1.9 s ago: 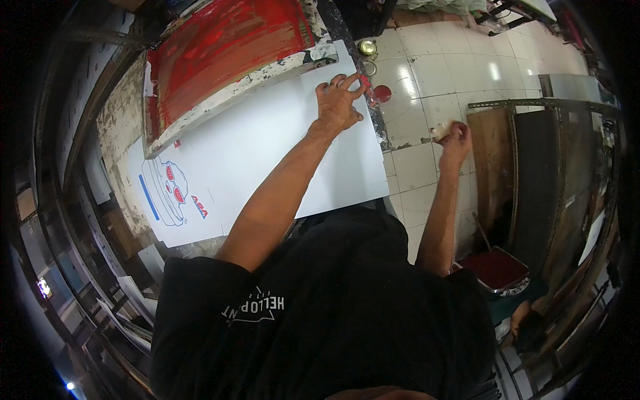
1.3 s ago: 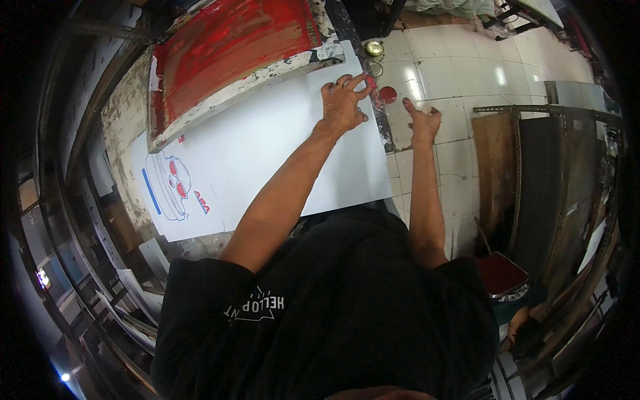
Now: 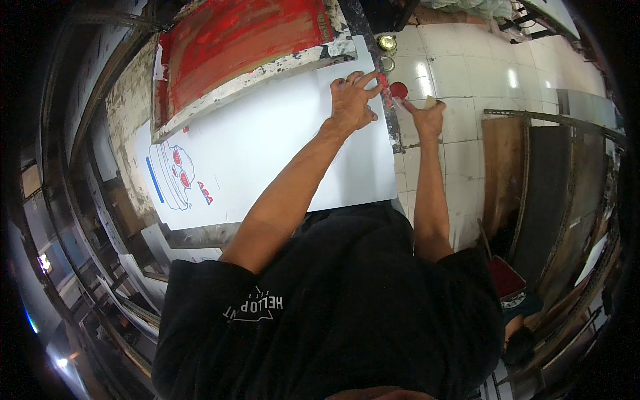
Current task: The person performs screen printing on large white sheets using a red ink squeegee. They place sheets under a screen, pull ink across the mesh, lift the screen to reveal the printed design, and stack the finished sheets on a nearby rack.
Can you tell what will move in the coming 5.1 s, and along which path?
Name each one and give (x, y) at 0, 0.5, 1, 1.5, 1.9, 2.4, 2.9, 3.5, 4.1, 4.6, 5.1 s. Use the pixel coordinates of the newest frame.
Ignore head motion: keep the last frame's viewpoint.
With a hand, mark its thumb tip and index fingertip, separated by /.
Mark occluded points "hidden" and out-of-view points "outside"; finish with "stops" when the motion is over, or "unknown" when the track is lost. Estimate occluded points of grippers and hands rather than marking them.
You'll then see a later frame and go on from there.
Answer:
white printed pizza box sheet: hidden (269, 148) (269, 148) (266, 149) (265, 150) (266, 149) (265, 149) (265, 148) (265, 146) (251, 160) (233, 177)
piece of brown tape: (430, 102) (395, 94) (386, 99) (386, 95) (385, 95) (386, 99) (387, 100) (387, 103) (387, 99) (386, 106) (386, 106)
right hand: (406, 101)/(433, 101) (394, 105)/(402, 102) (389, 108)/(400, 104) (388, 105)/(399, 103) (387, 102)/(402, 101) (385, 109)/(400, 104) (386, 113)/(401, 109) (383, 101)/(400, 104) (386, 110)/(395, 105) (418, 100)/(421, 96) (399, 110)/(407, 102)

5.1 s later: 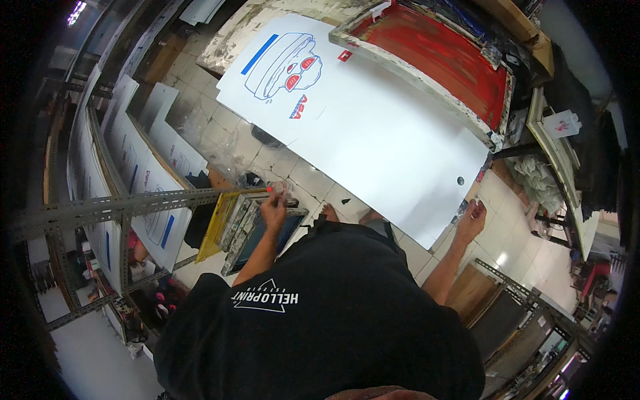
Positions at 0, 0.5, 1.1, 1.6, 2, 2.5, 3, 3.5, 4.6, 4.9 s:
white printed pizza box sheet: (350, 125) (350, 125) (348, 118) (347, 114) (308, 116) (239, 98) (183, 48) (168, 29) (119, 12) (118, 19)
left hand: (284, 199)/(283, 194) (275, 243)/(275, 245) (289, 146)/(296, 145) (288, 134)/(296, 127) (243, 150)/(251, 141) (180, 139)/(188, 131) (138, 98)/(145, 89) (110, 84)/(117, 75) (107, 30)/(109, 24) (103, 40)/(105, 35)
right hand: (473, 201)/(477, 201) (443, 193)/(453, 191) (461, 191)/(470, 190) (476, 184)/(481, 183) (468, 191)/(473, 188) (444, 176)/(450, 171) (387, 145)/(393, 138) (315, 78)/(320, 75) (286, 50)/(301, 44) (283, 49)/(297, 42)

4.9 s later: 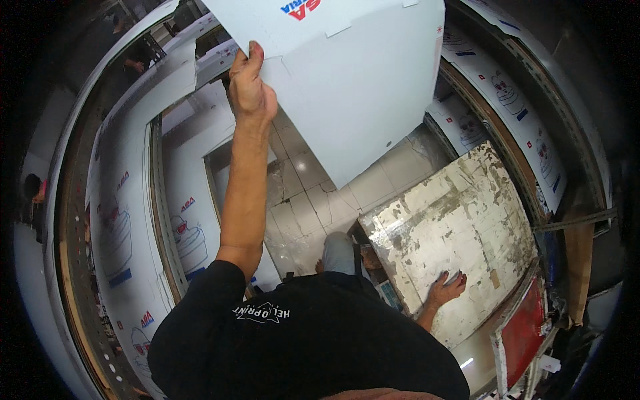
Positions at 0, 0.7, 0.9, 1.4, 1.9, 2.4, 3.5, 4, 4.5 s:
white printed pizza box sheet: (340, 55) (369, 69) (394, 78) (420, 93) (419, 116) (426, 114) (449, 104) stops
white printed pizza box sheet: hidden hidden hidden (416, 17) (416, 17) (416, 17) (415, 23) (419, 19) (429, 23)
left hand: (252, 47)/(259, 34) (305, 81)/(310, 81) (333, 78)/(338, 82) (357, 73)/(361, 78) (370, 98)/(377, 94) (398, 85)/(403, 78) (417, 38)/(419, 41) (422, 24)/(424, 24) (419, 45)/(419, 43)
right hand: (448, 272)/(462, 273) (449, 287)/(464, 290) (456, 267)/(466, 271) (499, 149)/(497, 146) (466, 156)/(466, 156) (466, 155)/(467, 157) (443, 166)/(445, 168) (443, 153)/(447, 156) (485, 109)/(472, 104)

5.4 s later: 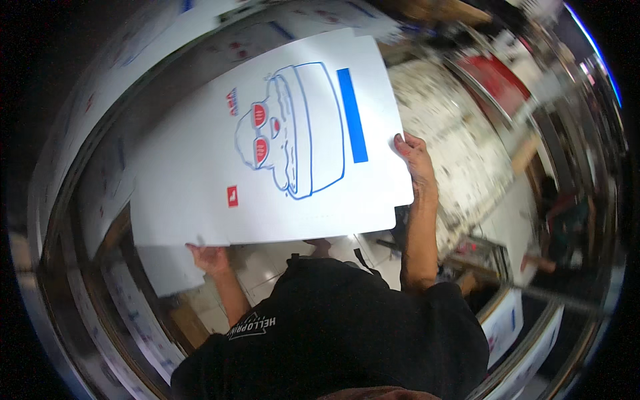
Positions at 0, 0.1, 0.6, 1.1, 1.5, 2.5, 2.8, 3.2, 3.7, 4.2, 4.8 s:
white printed pizza box sheet: (265, 150) (316, 163) (325, 169) (392, 219) (404, 221) (404, 213) (421, 185) (435, 175) (465, 190) (488, 184) (492, 166)
left hand: (193, 244)/(200, 229) (201, 237)/(209, 223) (226, 176)/(241, 172) (347, 171)/(359, 178) (380, 175)/(371, 158) (363, 180)/(376, 172) (379, 142)/(377, 129) (371, 185)/(381, 163) (419, 246)/(431, 214) (467, 233)/(474, 205) (477, 179)/(468, 158)
right hand: (397, 139)/(389, 135) (447, 184)/(438, 175) (411, 332)/(411, 324) (345, 358)/(356, 352) (327, 311)/(336, 309) (313, 296)/(319, 286) (330, 248)/(336, 243) (325, 236)/(327, 243) (411, 299)/(413, 300) (465, 267)/(464, 268) (512, 237)/(509, 240)

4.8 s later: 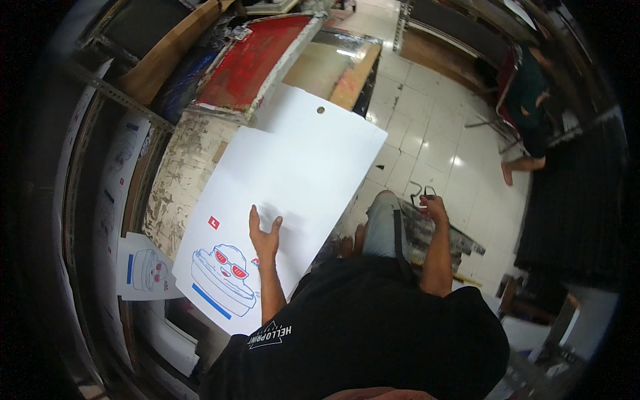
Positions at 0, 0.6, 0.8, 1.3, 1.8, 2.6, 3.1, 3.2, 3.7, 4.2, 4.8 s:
white printed pizza box sheet: (275, 200) (285, 179) (290, 170) (286, 183) (302, 144) (326, 120) (321, 114) (321, 113) (321, 117) (318, 122) (325, 112)
red-inked printing screen frame: (255, 65) (255, 65) (255, 65) (252, 69) (228, 61) hidden hidden hidden hidden hidden (225, 64)
left hand: (279, 218)/(254, 206) (264, 143)/(259, 161) (277, 165)/(262, 188) (323, 240)/(321, 234) (351, 188)/(345, 190) (380, 151)/(375, 157) (383, 128)/(381, 129) (382, 132)/(380, 132) (361, 193)/(352, 197) (362, 190)/(355, 192) (377, 177)/(389, 184)
right hand: (421, 196)/(422, 198) (405, 120)/(406, 123) (384, 86)/(383, 80) (314, 33)/(293, 26) (290, 8)/(266, 3) outside outside outside outside outside/(251, 0) (281, 4)/(261, 3)

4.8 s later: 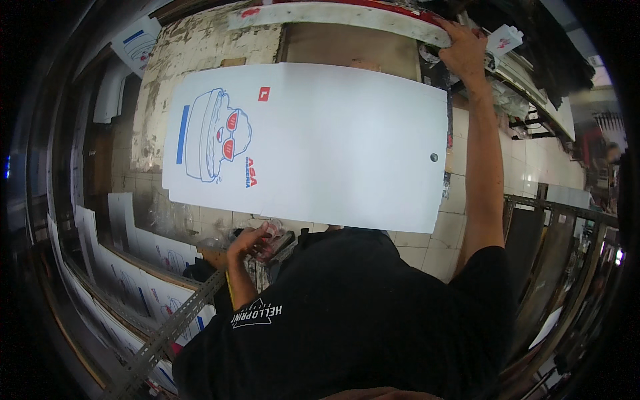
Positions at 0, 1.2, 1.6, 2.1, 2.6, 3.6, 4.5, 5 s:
red-inked printing screen frame: (345, 10) (344, 24) (345, 57) (353, 58) (349, 68) (351, 64) (352, 47) (419, 36)
small ink-stained squeegee: (406, 7) (406, 7) (406, 7) (406, 7) (406, 7) (403, 10) (281, 39) hidden
roll of tape: (430, 54) hidden (471, 42) (457, 10) (444, 30) (440, 20) (440, 20) hidden
left hand: (267, 222)/(268, 234) (203, 21)/(193, 23) (249, 91)/(226, 78) (249, 85)/(224, 74) (245, 90)/(220, 80) (266, 109)/(239, 93) (277, 94)/(250, 82) (261, 35)/(240, 32)
right hand: (448, 45)/(435, 16) (431, 40)/(434, 32) (464, 39)/(469, 34) (462, 13)/(456, 5) (450, 43)/(450, 35) (407, 14)/(409, 1) (301, 49)/(298, 37) (293, 7)/outside

